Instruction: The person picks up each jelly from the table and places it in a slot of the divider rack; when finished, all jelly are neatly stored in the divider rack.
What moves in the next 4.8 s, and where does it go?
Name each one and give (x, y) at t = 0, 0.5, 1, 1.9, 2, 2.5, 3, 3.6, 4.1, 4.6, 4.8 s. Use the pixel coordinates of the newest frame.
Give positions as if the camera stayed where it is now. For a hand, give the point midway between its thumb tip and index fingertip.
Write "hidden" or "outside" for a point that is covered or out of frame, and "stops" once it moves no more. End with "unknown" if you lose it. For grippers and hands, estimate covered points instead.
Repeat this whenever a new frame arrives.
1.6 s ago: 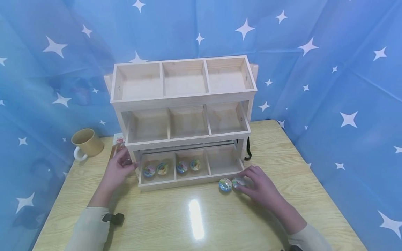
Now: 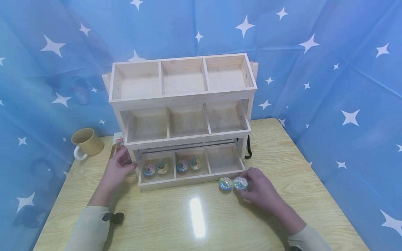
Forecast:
pink and blue jelly cup: (241, 183) (237, 172) (225, 163) (216, 160) (215, 161) stops
right hand: (244, 186) (241, 176) (229, 165) (220, 163) (220, 163) (219, 164) (219, 163) (227, 165) (232, 179) (232, 185) (230, 185)

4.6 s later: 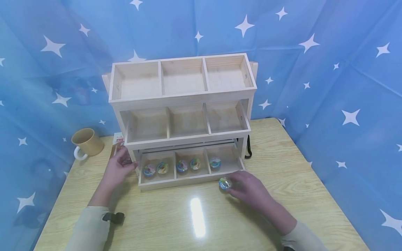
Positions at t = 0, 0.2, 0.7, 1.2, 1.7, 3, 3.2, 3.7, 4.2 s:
yellow and blue jelly cup: (225, 183) (224, 184) (224, 185) (223, 187) (227, 181) (227, 161) stops
right hand: (232, 185) (230, 185) (227, 187) (226, 187) (229, 182) (231, 161) stops

